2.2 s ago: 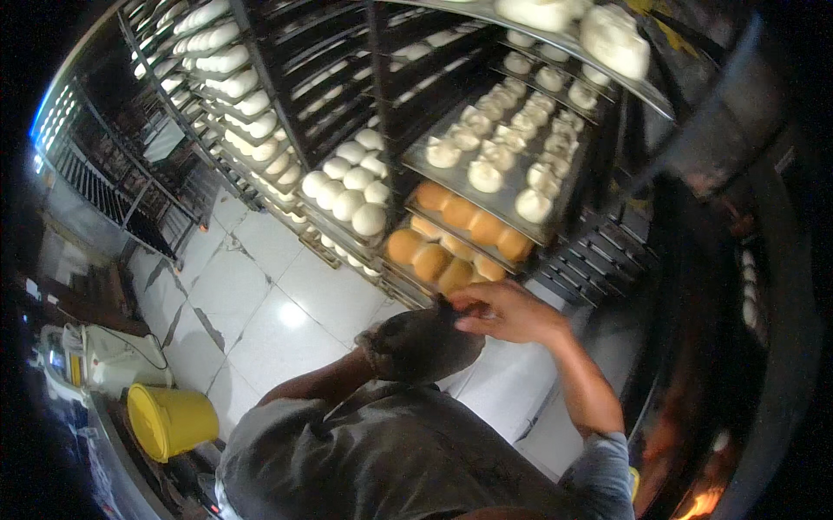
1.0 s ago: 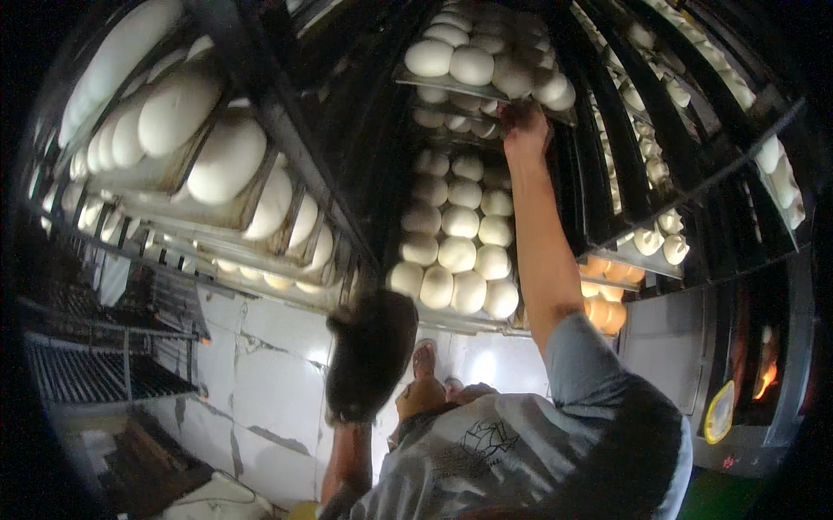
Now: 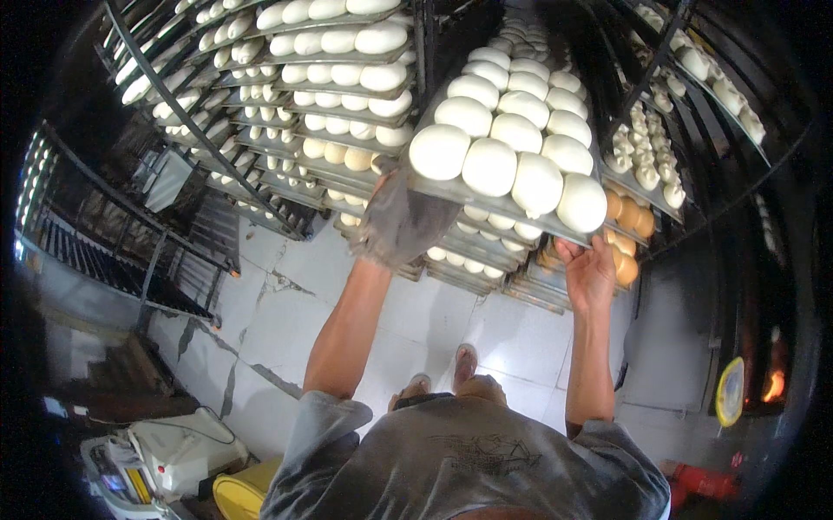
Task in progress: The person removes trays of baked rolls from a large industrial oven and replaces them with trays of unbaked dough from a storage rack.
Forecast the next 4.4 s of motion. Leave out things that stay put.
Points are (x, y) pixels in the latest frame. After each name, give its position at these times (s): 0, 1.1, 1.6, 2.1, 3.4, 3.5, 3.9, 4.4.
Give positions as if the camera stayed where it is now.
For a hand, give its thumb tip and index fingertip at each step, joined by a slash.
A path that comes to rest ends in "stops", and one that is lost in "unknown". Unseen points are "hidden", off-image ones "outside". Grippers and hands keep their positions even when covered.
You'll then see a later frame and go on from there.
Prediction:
tray of round white dough balls: (514, 133) (738, 350) (779, 292) (778, 271) hidden hidden (788, 313) (788, 313)
left hand: (424, 182)/(434, 168) (624, 346)/(630, 347) (750, 248)/(752, 257) (761, 251)/(760, 257) (765, 300)/(774, 281) (754, 311)/(771, 291) (748, 306)/(757, 288) (728, 310)/(736, 289)
right hand: (596, 236)/(586, 216) (710, 451)/(714, 426) (757, 353)/(758, 343) (759, 306)/(759, 306) unknown

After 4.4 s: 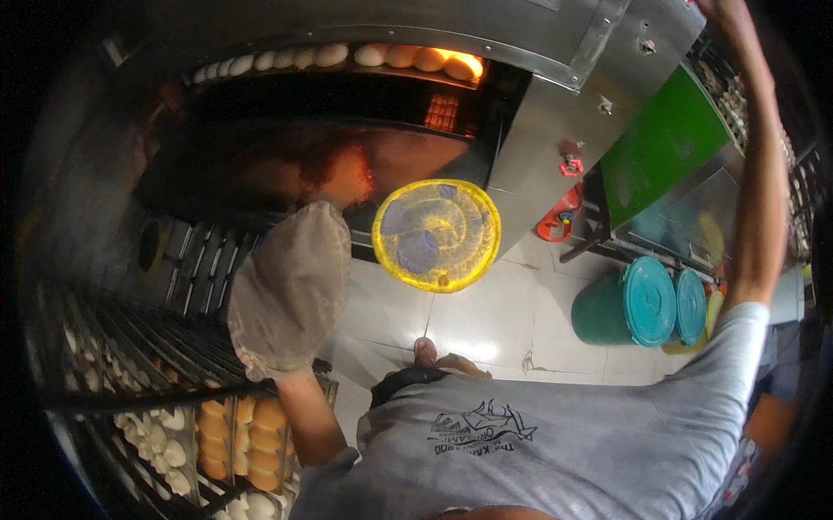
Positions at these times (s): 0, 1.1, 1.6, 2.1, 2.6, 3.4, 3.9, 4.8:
tray of star-cut dough buns: (154, 442) (154, 442) (154, 442) (148, 393) (205, 436) (352, 466) (371, 350) (357, 326)
left hand: (284, 293)/(248, 273) (355, 476)/(347, 451) (355, 503)/(348, 483) outside outside/(248, 519) outside (355, 492)/(357, 454) (390, 441)/(349, 466)
right hand: outside (396, 228)/(389, 184) (359, 254)/(363, 205) (187, 409)/(190, 412) (276, 464)/(276, 464) (455, 423)/(453, 432) (506, 328)/(489, 336) (483, 333)/(465, 332)

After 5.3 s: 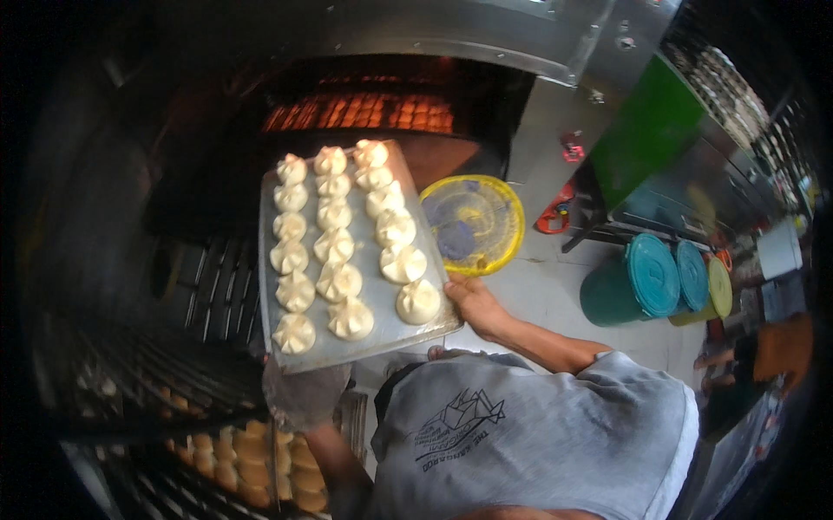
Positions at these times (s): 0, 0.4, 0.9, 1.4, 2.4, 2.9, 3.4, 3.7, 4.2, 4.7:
tray of star-cut dough buns: (345, 247) (350, 251) (351, 252) (350, 257) (346, 265) (341, 277) (345, 267) (334, 225) (325, 186) (356, 258)
left hand: (329, 358)/(284, 348) (332, 346)/(287, 343) (326, 345)/(290, 346) (331, 342)/(290, 345) (341, 342)/(288, 340) (342, 337)/(295, 332) (304, 337)/(286, 312) (293, 288)/(262, 287) (252, 231)/(287, 224) outside/(352, 518)
right hand: (444, 285)/(429, 280) (446, 274)/(429, 270) (444, 268)/(435, 264) (651, 72)/(676, 50) (655, 62)/(682, 30) (713, 99)/(750, 73) (760, 203)/(792, 184) (686, 321)/(719, 303) (566, 397)/(581, 373) outside

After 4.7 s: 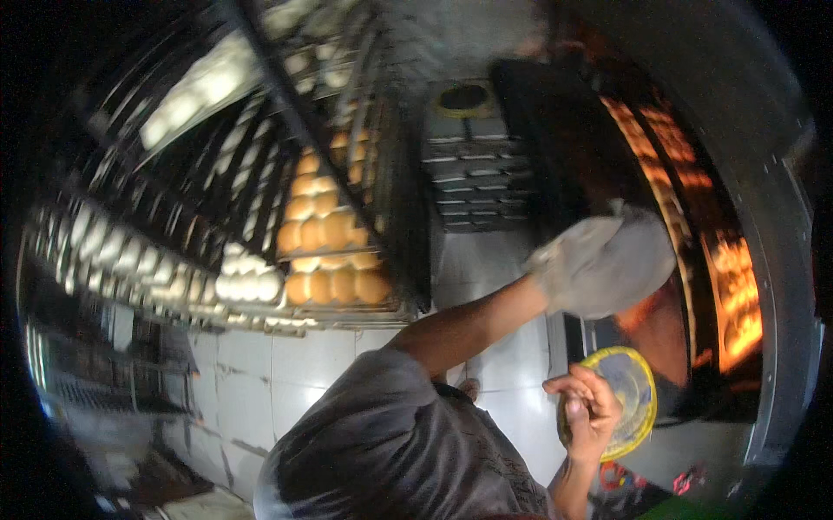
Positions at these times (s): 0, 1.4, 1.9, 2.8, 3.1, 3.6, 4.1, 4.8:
tray of star-cut dough buns: (221, 75) (217, 407) (606, 433) (665, 193) (643, 149) (624, 121) (648, 123) (648, 123)
left hand: (646, 252)/(656, 234) (150, 441)/(136, 407) (336, 488)/(339, 462) (590, 174)/(594, 180) (617, 154)/(613, 143) (588, 167)/(586, 162) (560, 233)/(557, 222) (346, 409)/(330, 388)
right hand: (570, 399)/(578, 364) outside (692, 505)/(700, 460) (669, 292)/(658, 285) (639, 225)/(656, 213) (626, 160)/(628, 168) (579, 133)/(593, 139) (187, 253)/(183, 232)

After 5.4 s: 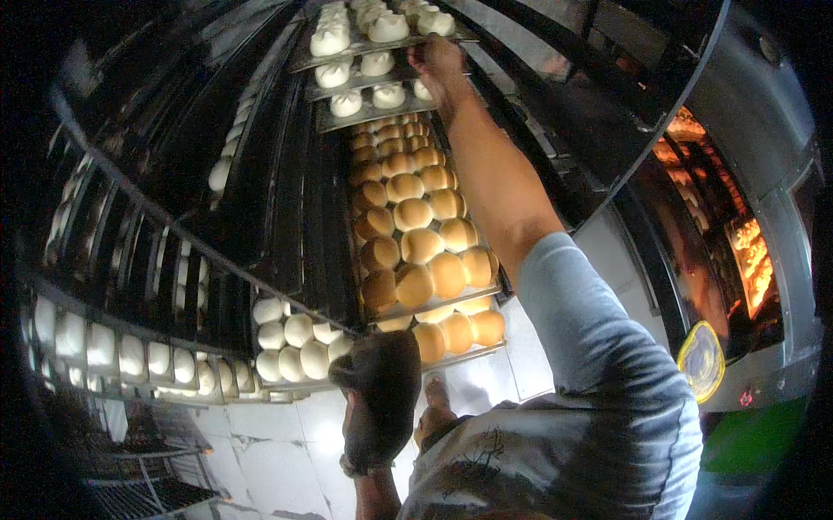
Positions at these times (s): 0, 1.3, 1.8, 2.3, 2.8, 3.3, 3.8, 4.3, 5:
tray of star-cut dough buns: (377, 29) (682, 479) (741, 312) (716, 196) (704, 182) (721, 194) (741, 210) stops
left hand: (396, 389)/(384, 372) outside (648, 311)/(651, 292) (671, 202)/(673, 180) (690, 182)/(688, 175) (707, 199)/(706, 182) (672, 260)/(689, 239) (661, 299)/(665, 269) (642, 323)/(642, 296)
right hand: (425, 36)/(416, 38) (669, 509)/(666, 484) (713, 373)/(708, 352) (699, 226)/(694, 218) (712, 269)/(709, 264) (790, 336)/(798, 335) unknown

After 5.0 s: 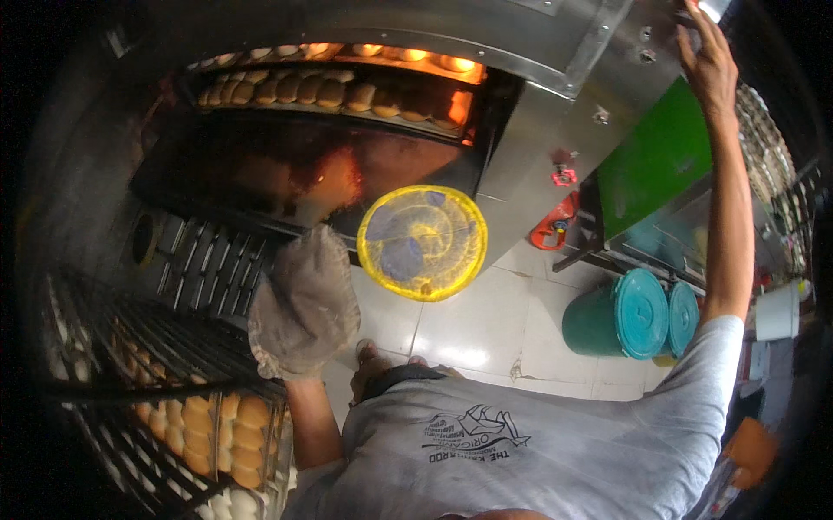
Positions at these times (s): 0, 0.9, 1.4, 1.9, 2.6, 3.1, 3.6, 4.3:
round yellow-rimmed pot holder: (422, 243) (422, 243) (425, 252) (335, 142) (292, 203) (424, 338) (496, 397) (426, 465)
tray of golden baked rolls: (302, 90) (302, 90) (303, 82) (281, 78) (226, 131) (280, 293) (343, 424) outside
left hand: (292, 307)/(266, 289) (241, 165)/(232, 146) (293, 104)/(290, 101) (272, 100)/(268, 99) (204, 179)/(183, 170) (246, 378)/(247, 348) (363, 517)/(354, 487) outside
right hand: (685, 28)/(689, 0) (633, 62)/(646, 36) (407, 284)/(404, 229) (337, 117)/(333, 118) (293, 179)/(293, 168) (424, 327)/(408, 307) (497, 399)/(475, 379) (414, 465)/(399, 460)

